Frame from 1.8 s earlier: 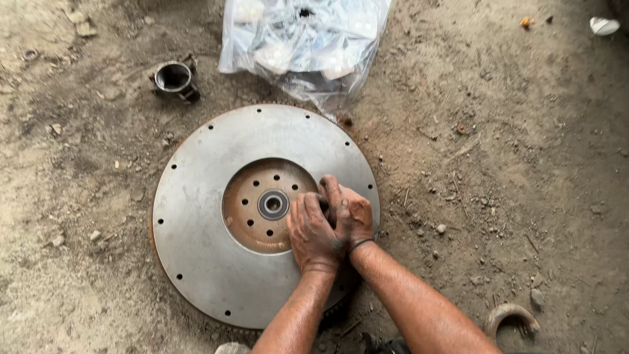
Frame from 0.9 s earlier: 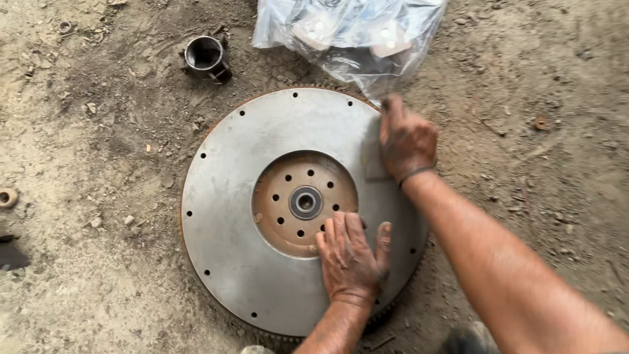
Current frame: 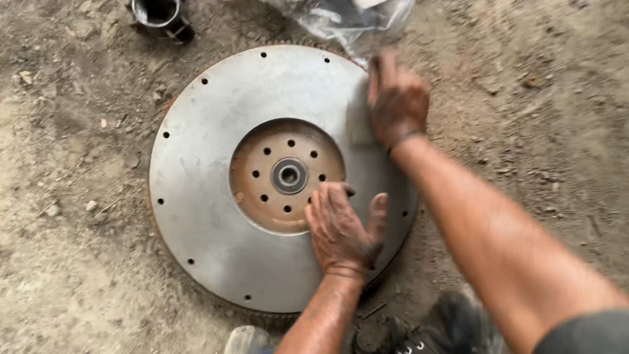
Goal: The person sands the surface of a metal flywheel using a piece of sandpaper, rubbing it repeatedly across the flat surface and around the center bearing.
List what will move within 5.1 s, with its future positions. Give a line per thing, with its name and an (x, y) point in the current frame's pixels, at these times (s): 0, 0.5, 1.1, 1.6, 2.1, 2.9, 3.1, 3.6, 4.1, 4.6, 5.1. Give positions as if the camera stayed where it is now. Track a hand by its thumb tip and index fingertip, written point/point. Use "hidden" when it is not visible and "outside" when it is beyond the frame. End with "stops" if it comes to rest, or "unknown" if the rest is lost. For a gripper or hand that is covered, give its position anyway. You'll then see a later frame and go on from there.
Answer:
grey piece of sandpaper: (366, 124) (360, 134) (353, 147) (366, 199) (377, 257) (388, 172) (373, 255) (372, 155) (374, 270) (389, 143) (381, 264)
left hand: (383, 194)/(348, 193) (375, 195)/(344, 196) (389, 191)/(349, 182) (364, 215)/(361, 190) (374, 317)/(376, 260) (393, 230)/(386, 173) (378, 323)/(372, 258) (384, 202)/(373, 143) (375, 340)/(379, 271) (391, 192)/(391, 131) (383, 330)/(388, 260)
right hand: (374, 66)/(381, 61) (353, 194)/(354, 184) (355, 119)/(359, 112) (408, 195)/(392, 184) (396, 315)/(393, 262) (402, 225)/(401, 177) (387, 302)/(384, 257) (390, 194)/(377, 153) (391, 336)/(384, 280) (399, 182)/(396, 141) (391, 327)/(390, 270)

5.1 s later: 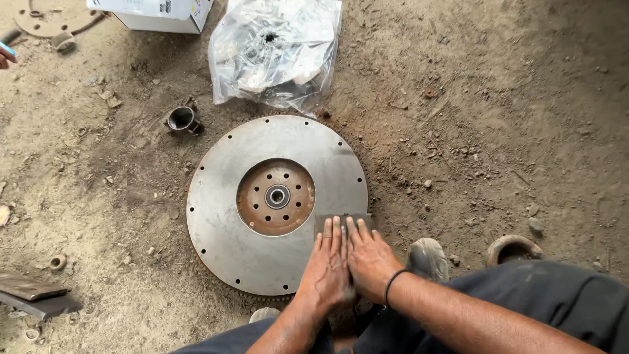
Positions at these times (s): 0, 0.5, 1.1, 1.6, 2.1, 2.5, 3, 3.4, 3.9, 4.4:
grey piece of sandpaper: (342, 228) (327, 154) (343, 207) (333, 171) (334, 183) (327, 152) (339, 198) (323, 143) (342, 206) (322, 132)
left hand: (354, 274)/(345, 223) (344, 187)/(328, 147) (349, 246)/(342, 200) (348, 203)/(333, 162) (350, 220)/(333, 176) (346, 188)/(328, 145) (357, 236)/(341, 191) (337, 177)/(325, 137) (353, 245)/(343, 202) (329, 165)/(321, 127)
right hand: (360, 271)/(351, 233) (344, 179)/(336, 154) (357, 242)/(348, 206) (350, 196)/(340, 169) (351, 211)/(342, 182) (340, 175)/(333, 149) (351, 234)/(342, 196) (336, 172)/(329, 146) (356, 244)/(348, 206) (335, 165)/(329, 134)

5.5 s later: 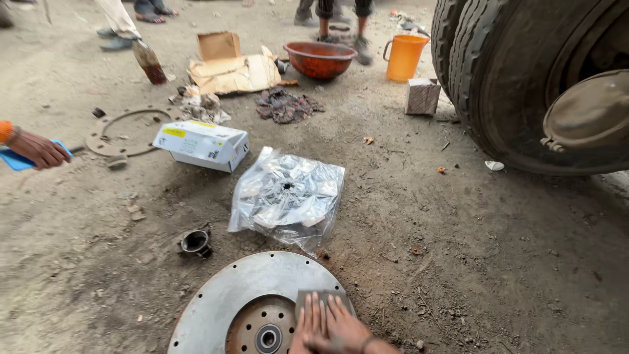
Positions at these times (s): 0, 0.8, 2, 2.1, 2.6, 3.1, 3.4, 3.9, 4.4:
grey piece of sandpaper: (321, 303) (323, 289) (323, 292) (327, 309) (327, 327) (322, 300) outside (325, 281) outside
left hand: (331, 329)/(320, 292) (330, 309)/(325, 287) (331, 315)/(328, 283) (338, 348)/(330, 310) outside/(330, 322) (330, 333)/(324, 298) outside (335, 309)/(330, 279) outside
right hand: (306, 333)/(321, 299) (307, 310)/(326, 287) (307, 321)/(327, 286) (310, 348)/(329, 306) outside/(327, 318) (303, 329)/(325, 292) outside (306, 303)/(330, 274) outside

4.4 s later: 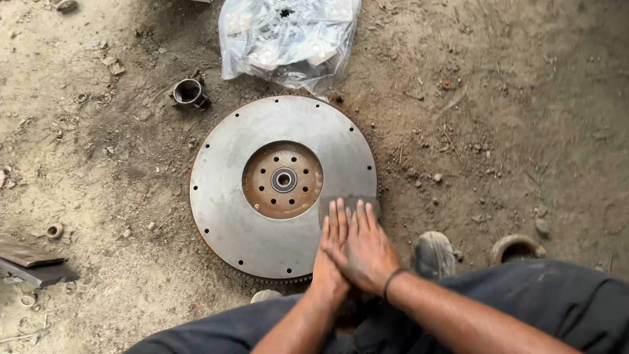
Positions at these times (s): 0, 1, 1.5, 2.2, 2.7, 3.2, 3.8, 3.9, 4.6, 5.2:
grey piece of sandpaper: (348, 210) (349, 205) (342, 138) (348, 203) (338, 128) (349, 215) (339, 132) (343, 159) (340, 127) (345, 203)
left hand: (356, 244)/(349, 207) (361, 242)/(351, 205) (355, 171)/(346, 137) (362, 238)/(350, 198) (354, 163)/(340, 128) (366, 253)/(358, 214) (351, 163)/(340, 130) (354, 195)/(344, 159) (355, 161)/(345, 128) (361, 236)/(351, 198)
right hand: (326, 245)/(353, 208) (326, 241)/(354, 201) (318, 163)/(342, 131) (322, 234)/(345, 193) (315, 151)/(339, 122) (323, 244)/(350, 203) (318, 158)/(339, 125) (323, 191)/(345, 153) (318, 152)/(338, 121) (320, 236)/(349, 194)

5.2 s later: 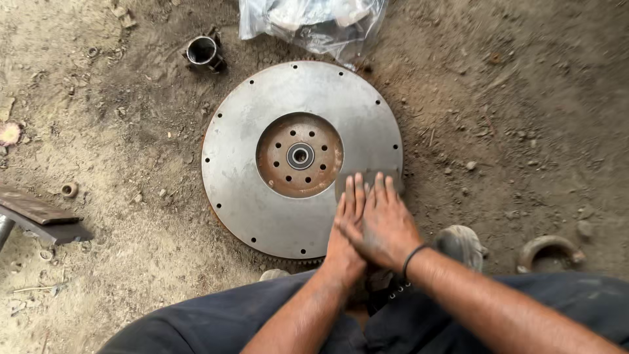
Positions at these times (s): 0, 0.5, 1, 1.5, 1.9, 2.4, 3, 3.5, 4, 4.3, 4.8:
grey piece of sandpaper: (367, 187) (355, 96) (369, 192) (358, 91) (367, 169) (367, 206) (365, 206) (366, 207) (366, 201) (370, 195) (369, 187)
left hand: (381, 224)/(374, 182) (370, 132)/(359, 97) (384, 232)/(377, 189) (363, 122)/(364, 87) (369, 205)/(367, 165) (362, 235)/(364, 199) (340, 272)/(315, 201) (337, 269)/(317, 202) (351, 249)/(325, 198) (355, 218)/(331, 189) (362, 223)/(328, 184)
right hand: (338, 220)/(372, 178) (334, 127)/(361, 97) (340, 224)/(373, 183) (335, 115)/(365, 87) (337, 202)/(366, 158) (358, 222)/(373, 200) (368, 236)/(368, 201) (359, 234)/(368, 202) (360, 229)/(369, 197) (365, 220)/(372, 191) (370, 197)/(374, 191)

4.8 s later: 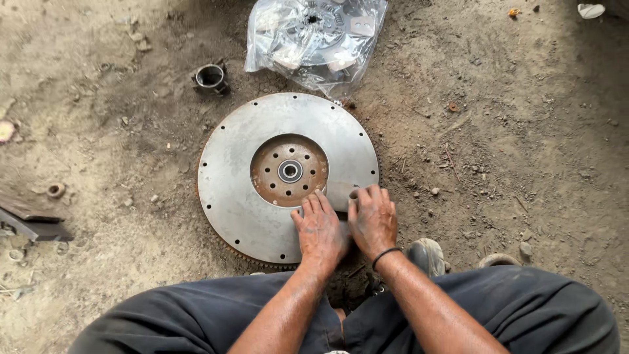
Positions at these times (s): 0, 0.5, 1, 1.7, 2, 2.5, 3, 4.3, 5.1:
grey piece of sandpaper: (351, 196) hidden hidden (335, 132) (333, 127) (330, 117) hidden (328, 118) (334, 135)
left hand: (343, 228)/(316, 192) (348, 194)/(331, 186) (351, 196)/(330, 191) (332, 188)/(325, 197) (328, 185)/(320, 191) (330, 184)/(320, 191) (337, 187)/(320, 189) (328, 184)/(321, 188) (329, 186)/(323, 192)
right hand: (352, 203)/(355, 199) (333, 176)/(342, 184) (334, 191)/(342, 200) (330, 114)/(339, 124) (332, 187)/(337, 192) (328, 97)/(337, 106) (326, 184)/(336, 190) (331, 96)/(331, 84) (338, 117)/(338, 110)

